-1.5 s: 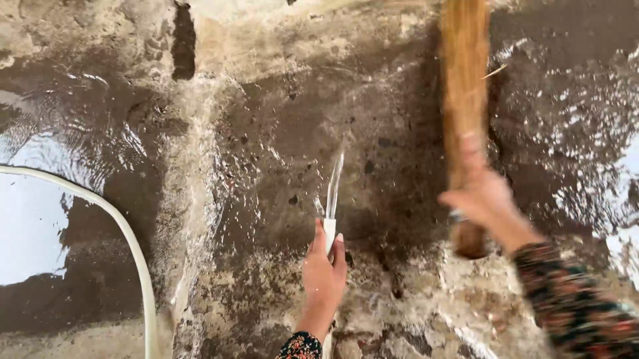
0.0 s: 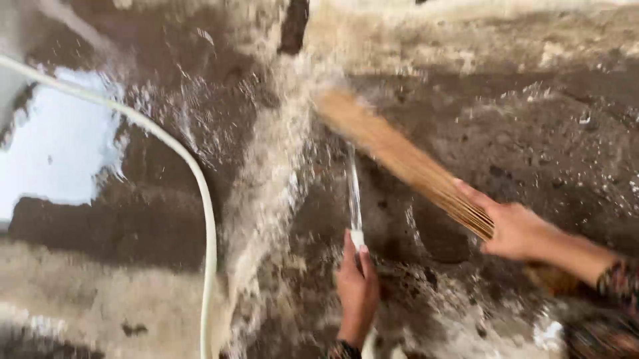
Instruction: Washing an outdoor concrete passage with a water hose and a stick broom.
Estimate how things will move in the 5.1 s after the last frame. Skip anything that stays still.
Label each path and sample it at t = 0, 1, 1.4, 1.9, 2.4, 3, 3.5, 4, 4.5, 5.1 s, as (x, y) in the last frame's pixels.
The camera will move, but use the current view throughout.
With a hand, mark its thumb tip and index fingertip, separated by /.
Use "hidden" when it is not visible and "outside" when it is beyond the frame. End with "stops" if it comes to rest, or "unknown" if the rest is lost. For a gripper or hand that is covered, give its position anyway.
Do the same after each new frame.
white water hose: (198, 175) (215, 245) outside outside outside outside outside outside outside outside
brown stick broom: (429, 179) (362, 176) (349, 201) (363, 272) (363, 330) outside outside outside outside outside
left hand: (361, 246)/(344, 230) (325, 290)/(317, 298) (328, 297)/(320, 310) outside outside outside outside outside outside outside
right hand: (484, 248)/(471, 177) (450, 165)/(412, 158) (422, 169)/(388, 174) (422, 212)/(391, 220) (400, 260)/(381, 287) (407, 339)/outside outside outside outside outside

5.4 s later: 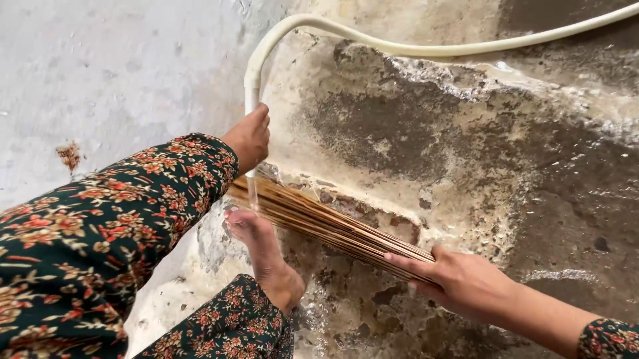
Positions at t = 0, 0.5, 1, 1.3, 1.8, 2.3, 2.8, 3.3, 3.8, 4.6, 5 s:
white water hose: (384, 46) (386, 45) (385, 49) (389, 45) (385, 45) (394, 38) (407, 34) (429, 16) stops
brown stick broom: (344, 233) (348, 235) (393, 267) (431, 251) (572, 184) (572, 214) (627, 197) (633, 198) (579, 205) (537, 195) (546, 149)
left hand: (245, 149)/(245, 140) (262, 170)/(267, 168) (279, 166)/(278, 165) (291, 167)/(289, 166) (317, 173)/(313, 168) (374, 178)/(373, 176) (425, 171)/(420, 165) (366, 131)/(359, 126) (379, 82)/(372, 71) (442, 54)/(442, 49) (374, 170)/(370, 157)
right hand: (411, 287)/(386, 256) (419, 291)/(392, 258) (487, 317)/(453, 293) (544, 325)/(512, 294) outside (629, 307)/(613, 261) outside outside outside/(633, 254) (612, 293)/(596, 250) (564, 239)/(574, 197)

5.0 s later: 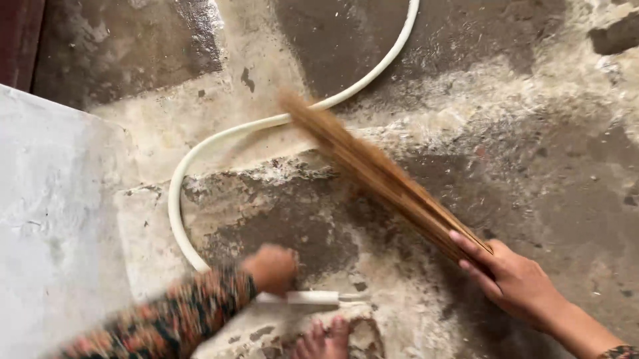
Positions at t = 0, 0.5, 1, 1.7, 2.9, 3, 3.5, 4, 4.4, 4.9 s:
white water hose: (235, 132) (219, 132) (218, 126) (240, 133) (217, 129) (178, 119) (134, 134) (127, 160) (124, 63) (130, 44)
brown stick broom: (404, 197) (493, 179) (396, 175) (369, 144) (352, 79) (358, 75) (365, 96) (327, 117) (238, 138) (303, 134)
left hand: (288, 291)/(277, 278) (302, 227)/(308, 195) (298, 234)/(319, 211) (256, 272)/(269, 251) (258, 93)/(255, 93) (204, 69)/(201, 56) (221, 265)/(224, 263) (223, 256)/(224, 239) (182, 249)/(175, 243) (181, 240)/(175, 239)
right hand: (465, 267)/(447, 228) (441, 233)/(474, 215) (347, 224)/(409, 191) (373, 253)/(382, 219) (348, 168)/(365, 104) (349, 159)/(369, 96) (355, 181)/(382, 124) (331, 207)/(345, 140) (293, 183)/(261, 155) (385, 143)/(343, 146)

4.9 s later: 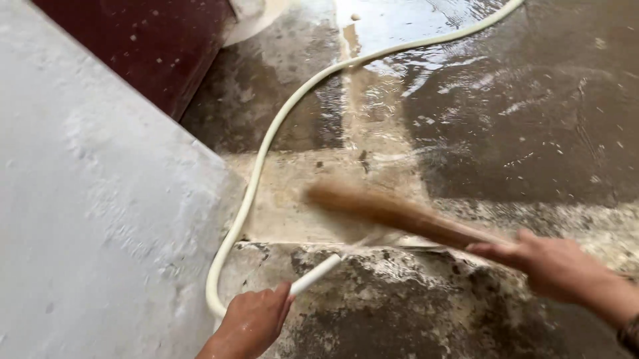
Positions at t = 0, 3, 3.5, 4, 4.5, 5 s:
white water hose: (285, 110) (292, 103) (292, 103) (292, 103) (268, 131) (263, 133)
brown stick broom: (429, 225) (582, 151) (578, 161) (573, 140) (463, 181) (454, 188)
right hand: (532, 262)/(475, 250) outside/(612, 183) outside/(636, 221) (619, 172)/(598, 153) (518, 227)/(499, 205) (513, 232)/(491, 211)

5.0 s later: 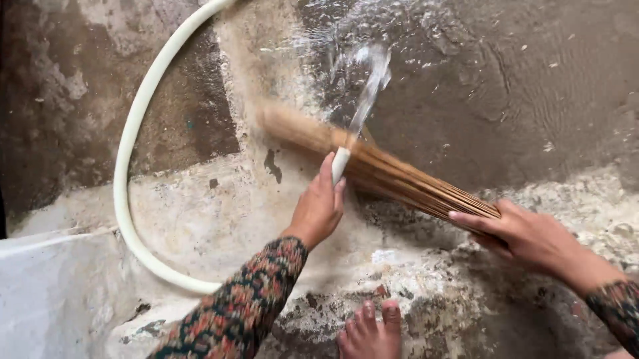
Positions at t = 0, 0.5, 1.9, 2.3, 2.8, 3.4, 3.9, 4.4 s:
white water hose: (130, 135) (141, 122) outside (226, 6) (223, 18) (227, 30) (231, 27) (247, 11)
brown stick broom: (404, 182) (519, 136) (626, 159) (582, 166) (510, 183) (530, 221) (503, 218) (510, 197)
left hand: (343, 186)/(331, 153) (390, 216)/(408, 176) (430, 256)/(471, 228) (434, 260)/(474, 233) (435, 250)/(469, 226) (440, 208)/(473, 172) (441, 184)/(469, 147) (446, 173)/(481, 138)
right hand: (478, 241)/(451, 213) (484, 200)/(535, 157) (494, 191)/(577, 191) (494, 186)/(573, 200) (595, 341)/(593, 338) (593, 349)/(601, 333) (592, 346)/(611, 336) (591, 348)/(615, 328)

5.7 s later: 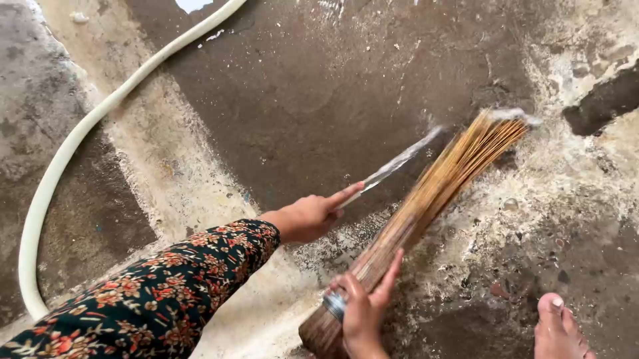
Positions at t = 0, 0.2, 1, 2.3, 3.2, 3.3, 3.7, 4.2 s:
white water hose: (72, 140) (69, 144) (103, 84) stops
brown stick broom: (411, 221) (441, 241) (430, 176) (418, 193) (450, 173) (427, 154) (448, 172) (451, 121)
left hand: (338, 214)/(359, 178) (342, 217)/(362, 186) (330, 233)/(372, 195) (314, 252)/(351, 222) (356, 250)/(389, 202) (348, 247)/(378, 193) (367, 247)/(396, 212) (374, 238)/(404, 171)
right hand: (542, 315)/(545, 301) (544, 317)/(546, 300) (400, 196)/(448, 200) (362, 198)/(417, 189) (390, 181)/(439, 169) (376, 174)/(423, 153) (393, 191)/(442, 171) (402, 151)/(461, 121)

